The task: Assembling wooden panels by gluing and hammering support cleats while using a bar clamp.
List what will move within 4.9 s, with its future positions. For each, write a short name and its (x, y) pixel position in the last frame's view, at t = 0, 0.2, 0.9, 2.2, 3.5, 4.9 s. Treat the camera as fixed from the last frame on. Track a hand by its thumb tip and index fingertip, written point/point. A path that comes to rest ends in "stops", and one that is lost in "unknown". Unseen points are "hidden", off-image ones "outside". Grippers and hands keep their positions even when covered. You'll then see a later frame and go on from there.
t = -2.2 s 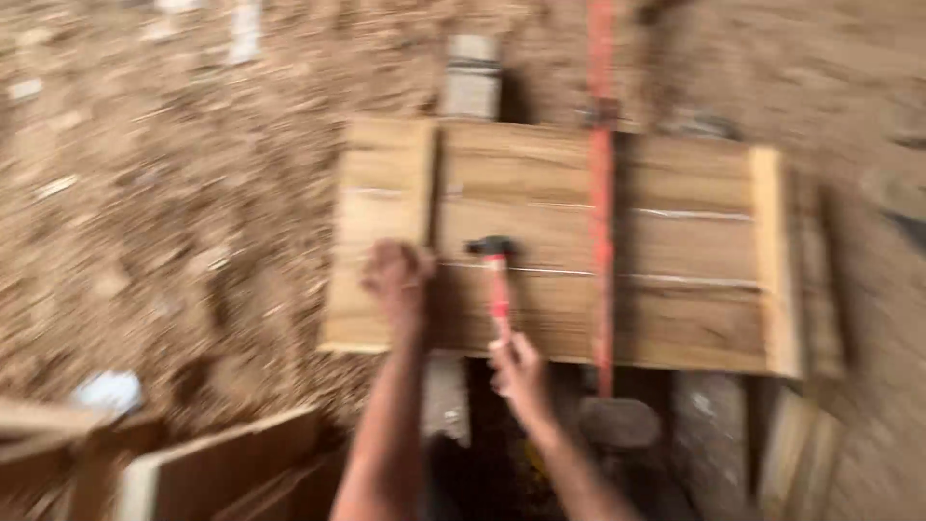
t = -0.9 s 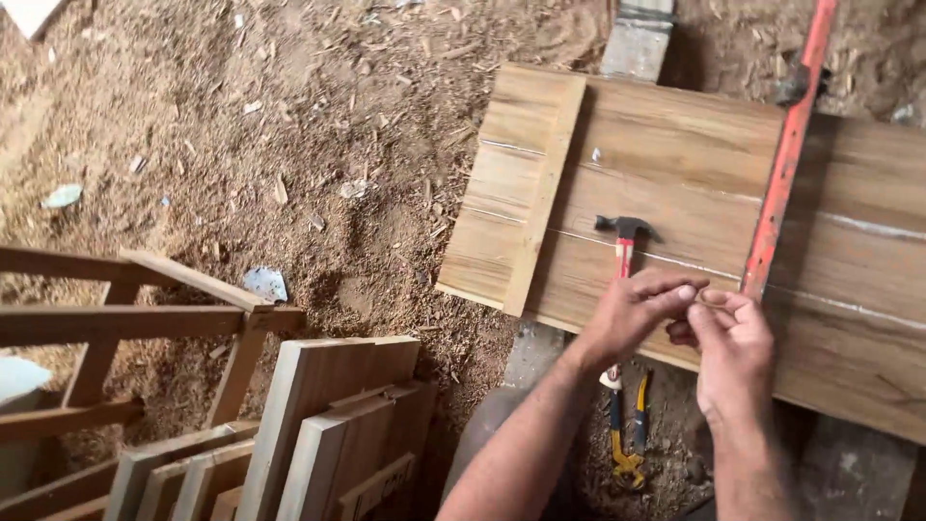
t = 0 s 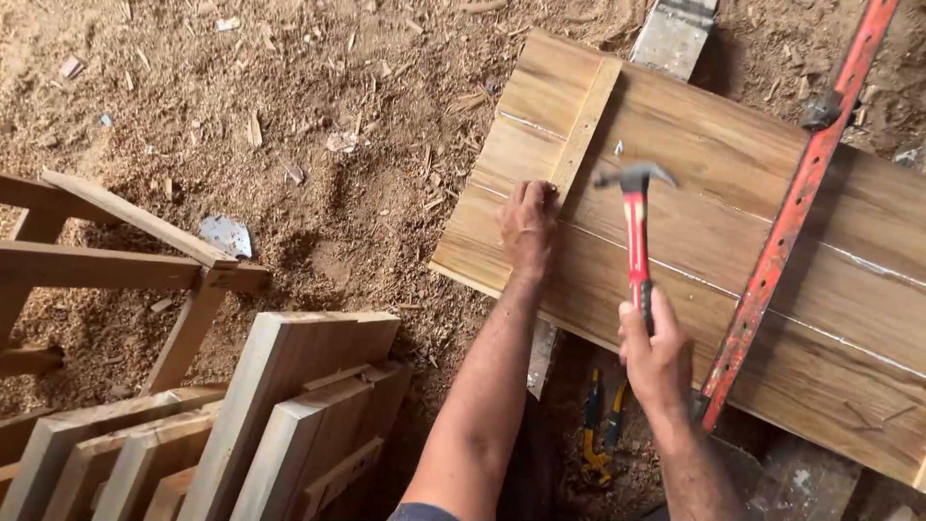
red-handled claw hammer: (638, 249) (620, 240) (619, 220) (752, 330) (592, 246) (574, 415)
left hand: (555, 192)/(548, 190) (556, 194)/(548, 190) (510, 237)/(494, 198) (509, 237)/(503, 197) (525, 228)/(501, 199) (546, 208)/(530, 195)
right hand: (624, 307)/(628, 296) (616, 292)/(641, 260) (592, 289)/(611, 254) (612, 293)/(627, 282) (601, 280)/(617, 279) (573, 466)/(577, 453)

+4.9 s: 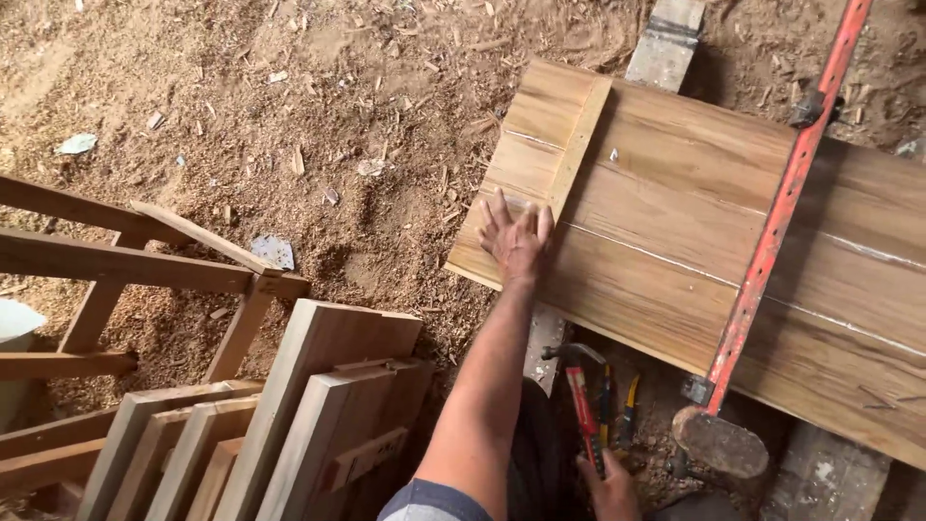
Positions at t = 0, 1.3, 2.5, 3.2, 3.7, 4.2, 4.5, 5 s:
red-handled claw hammer: (584, 411) (578, 414) (576, 399) (612, 416) (611, 410) (610, 404) stops
small steel nail: (910, 399) (910, 399) (910, 399) (910, 399) (837, 354) (695, 319) (612, 298) (476, 264)
left hand: (544, 212)/(530, 202) (547, 150)/(527, 129) (477, 212)/(501, 185) (798, 324)/(806, 331) (827, 375)/(831, 366) (818, 375)/(825, 362) (575, 328)/(582, 303) (483, 267)/(484, 265)
right hand: (583, 457)/(588, 447) (576, 462)/(577, 459) (573, 441)/(572, 440) (601, 440)/(597, 439) unknown

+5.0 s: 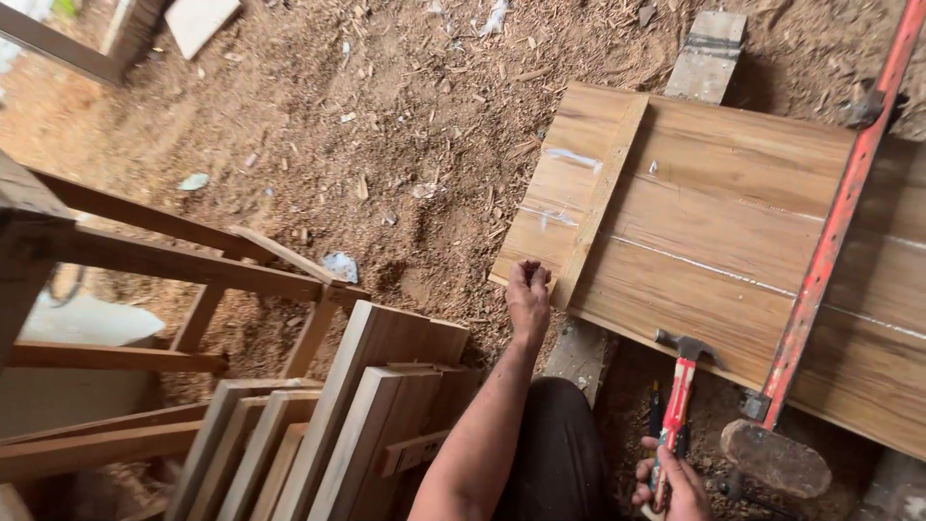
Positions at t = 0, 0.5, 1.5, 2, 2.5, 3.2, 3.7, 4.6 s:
red-handled claw hammer: (676, 408) (677, 414) (658, 365) (614, 302) (660, 310) (634, 271) (669, 333) (610, 306)
small steel nail: (532, 266) (536, 268) (563, 266) (562, 265) (568, 275) (568, 275) (568, 275) hidden
left hand: (539, 269)/(540, 267) (548, 275)/(549, 268) (565, 271)/(564, 267) (567, 279)/(556, 269) (563, 295)/(507, 261) (561, 297)/(507, 264) (563, 299)/(509, 265) (557, 293)/(504, 260)
right hand: (667, 449)/(646, 440) (662, 447)/(643, 444) (647, 412)/(654, 402) (605, 354)/(620, 321) (600, 354)/(614, 324) (600, 351)/(611, 322) (608, 362)/(620, 337) (608, 357)/(621, 335)

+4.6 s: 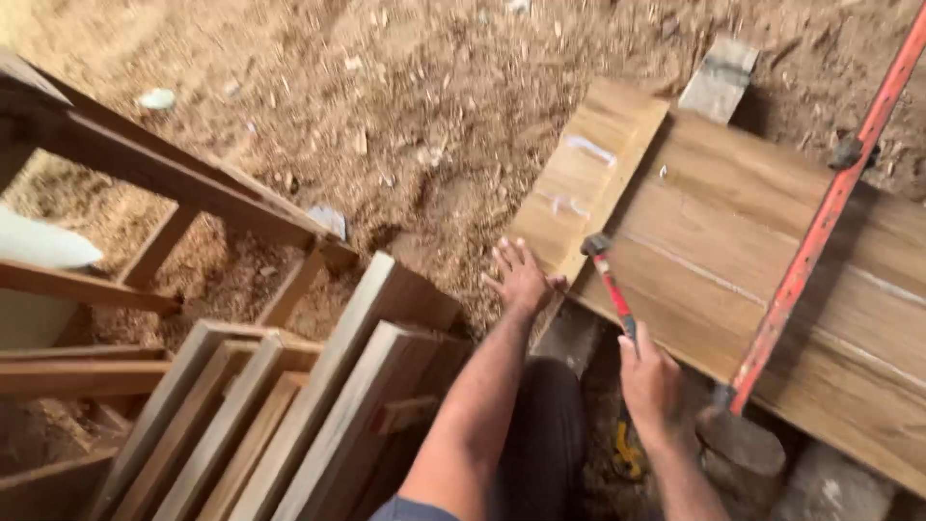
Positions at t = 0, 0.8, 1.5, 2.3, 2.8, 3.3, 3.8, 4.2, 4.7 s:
red-handled claw hammer: (615, 294) (635, 324) (638, 333) (639, 319) (742, 156) (752, 95) (688, 122) (683, 131) (721, 87)
small steel nail: hidden hidden hidden (651, 128) (653, 111) stops
left hand: (565, 276)/(516, 237) (560, 285)/(520, 249) (595, 289)/(582, 262) (646, 143)/(648, 134) (651, 115)/(648, 113) (646, 138)/(627, 116) (625, 170)/(617, 153) (631, 170)/(621, 155) (636, 172)/(621, 156)
right hand: (622, 339)/(635, 319) (655, 399)/(674, 385) (898, 401)/(890, 409) (616, 359)/(652, 334) (721, 207)/(727, 199) (715, 147)/(735, 126) (708, 148)/(724, 129) (707, 151)/(716, 147) (712, 149)/(724, 143)

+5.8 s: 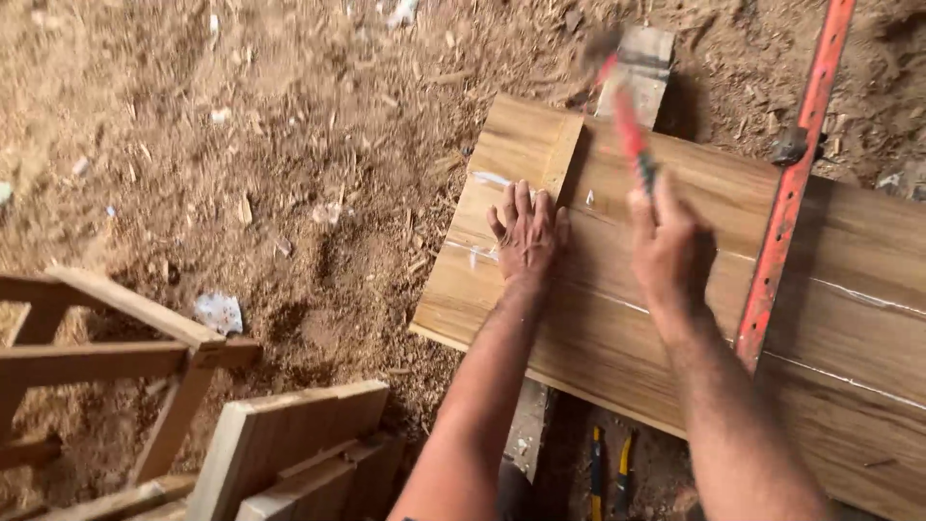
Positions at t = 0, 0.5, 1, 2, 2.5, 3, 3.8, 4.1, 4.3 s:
red-handled claw hammer: (628, 127) (860, 436) outside outside outside outside outside stops
left hand: (561, 210)/(541, 194) (563, 208)/(549, 192) (534, 286)/(515, 255) (445, 487)/(450, 439) (566, 519)/(568, 469) outside outside/(629, 507) (571, 496)/(573, 463) (540, 446)/(542, 422)
right hand: (627, 198)/(639, 187) (796, 467)/(796, 434) unknown

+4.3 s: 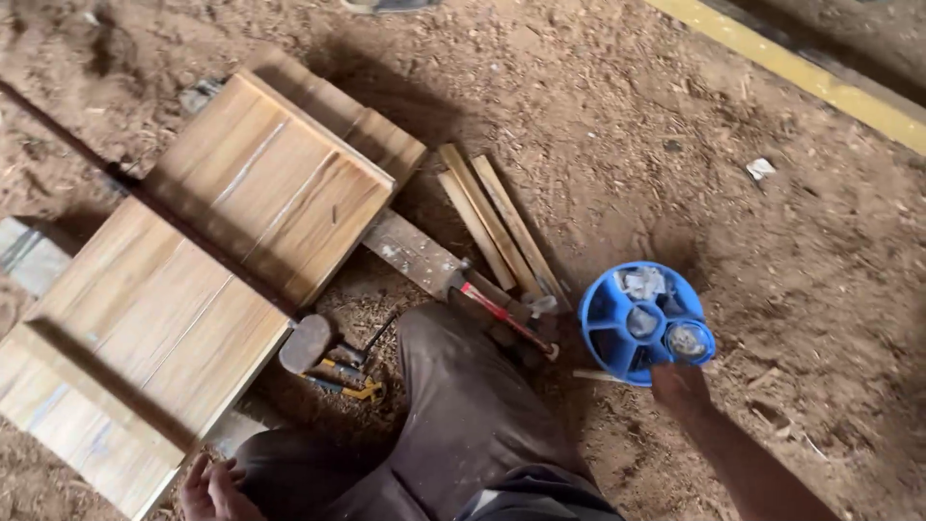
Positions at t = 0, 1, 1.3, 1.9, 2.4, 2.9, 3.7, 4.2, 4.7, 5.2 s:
red-handled claw hammer: (503, 316) (503, 316) (503, 316) (503, 316) (503, 316) (503, 316) (516, 290) (464, 240) (399, 179) (317, 102)
round blue compartment tray: (644, 321) (582, 324) (582, 324) (582, 324) (582, 324) (582, 324) (582, 324) hidden hidden hidden
few steel nails: hidden hidden hidden hidden (508, 321) (409, 376) (322, 379) (286, 177) (289, 100) (289, 100)
left hand: (215, 469)/(206, 459) (230, 449)/(221, 436) (230, 449)/(219, 438) (228, 453)/(219, 440) (356, 398)/(356, 375) (408, 394)/(406, 386) (328, 378)/(327, 368) (293, 179)/(288, 176) (295, 103)/(289, 100) (296, 102)/(291, 98)
right hand: (657, 378)/(661, 382) (591, 296)/(599, 295) (593, 294)/(605, 289) (606, 292)/(614, 287) (520, 309)/(516, 292) (424, 372)/(415, 351) (548, 302)/(547, 289) unknown

